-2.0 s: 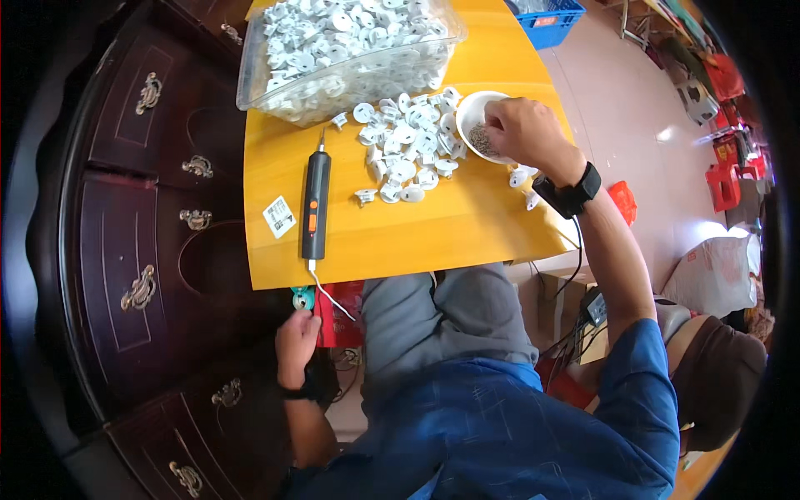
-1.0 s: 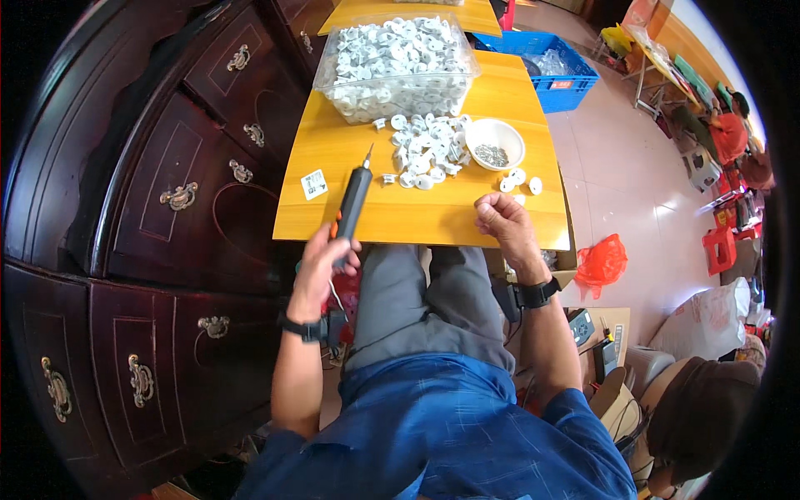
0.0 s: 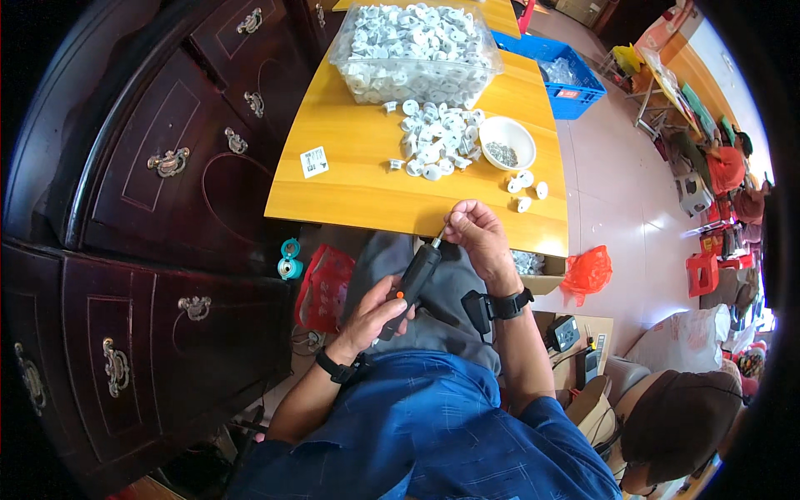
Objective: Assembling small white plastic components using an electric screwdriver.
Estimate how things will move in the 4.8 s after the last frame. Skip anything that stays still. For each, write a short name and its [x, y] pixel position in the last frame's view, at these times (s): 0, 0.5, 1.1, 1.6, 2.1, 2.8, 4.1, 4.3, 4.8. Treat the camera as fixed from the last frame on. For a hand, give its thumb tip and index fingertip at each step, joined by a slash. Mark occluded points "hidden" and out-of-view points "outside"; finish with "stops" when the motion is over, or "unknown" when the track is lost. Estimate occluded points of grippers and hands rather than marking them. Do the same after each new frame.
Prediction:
black electric screwdriver: [412, 281] [414, 284] [412, 284] [399, 275] [393, 274] [405, 268] stops
small white plastic component: [431, 172] [431, 172] [431, 172] [431, 172] [434, 172] [442, 199] stops
left hand: [403, 300]/[413, 289] [406, 295]/[418, 290] [403, 295]/[418, 288] [395, 286]/[407, 281] [389, 285]/[399, 285] [401, 280]/[410, 281] stops
right hand: [456, 214]/[456, 213] [458, 217]/[457, 215] [452, 214]/[453, 206] [448, 197]/[445, 185] [436, 176]/[442, 165] [439, 202]/[438, 190] stops

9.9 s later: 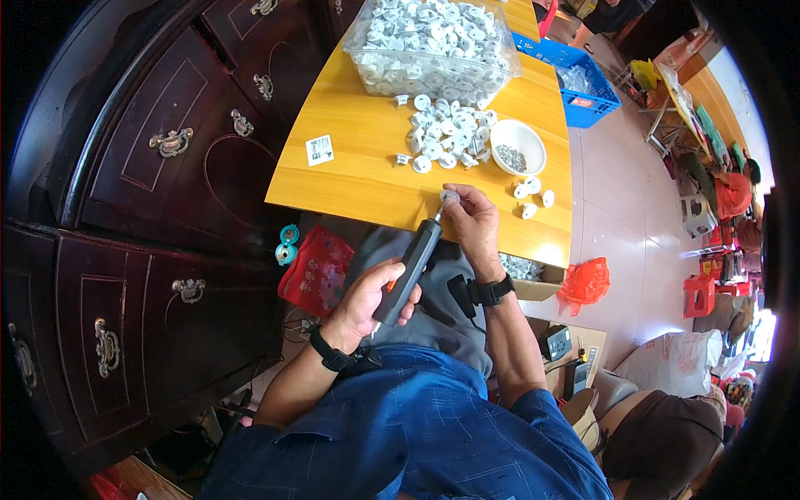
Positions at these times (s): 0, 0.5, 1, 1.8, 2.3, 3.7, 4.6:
black electric screwdriver: [411, 262] hidden hidden [403, 256] [387, 258] [397, 267] [403, 266]
small white plastic component: [450, 197] [450, 198] [450, 197] [463, 199] [532, 187] hidden hidden
right hand: [445, 200]/[446, 187] [445, 200]/[445, 188] [445, 201]/[445, 188] [461, 200]/[462, 190] [533, 194]/[538, 180] [500, 163]/[497, 158] [448, 193]/[447, 186]

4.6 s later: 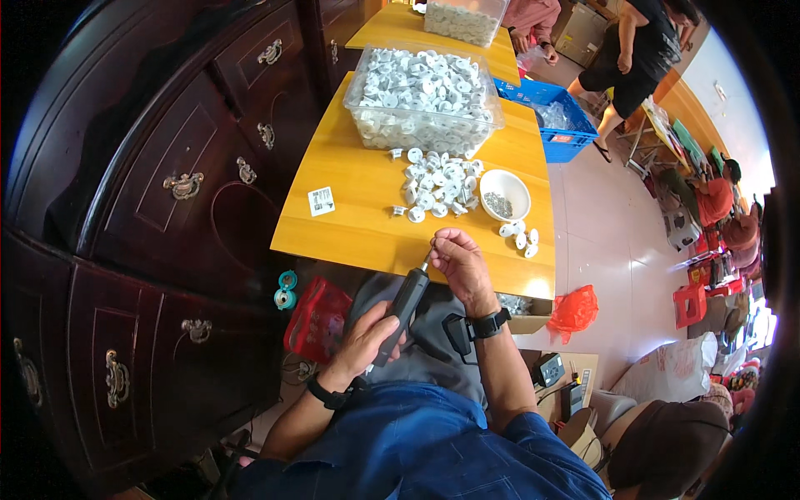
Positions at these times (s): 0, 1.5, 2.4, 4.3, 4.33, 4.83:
black electric screwdriver: [402, 309] [366, 288] [395, 293] [402, 297] stops
small white plastic component: [398, 210] [399, 210] [439, 232] [439, 241] stops
left hand: [396, 317]/[405, 317] [363, 301]/[369, 289] [391, 306]/[396, 294] [399, 307]/[400, 308] [399, 307]/[401, 308] [398, 308]/[404, 302]
right hand: [441, 240]/[439, 234] [402, 217]/[410, 200] [434, 233]/[434, 223] [434, 243]/[432, 234] stops

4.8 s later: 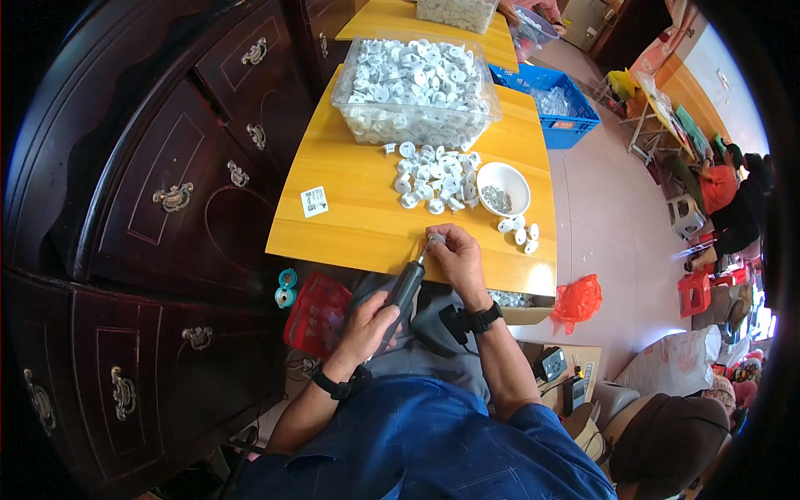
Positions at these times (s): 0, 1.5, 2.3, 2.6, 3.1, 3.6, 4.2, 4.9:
small white plastic component: [436, 237] [437, 234] [447, 224] stops
right hand: [430, 240]/[428, 233] [432, 236]/[429, 226] [444, 230]/[445, 225] [432, 230]/[425, 234] [433, 235]/[431, 237] [432, 238]/[431, 232] [436, 241]/[435, 236] [444, 243]/[442, 233]

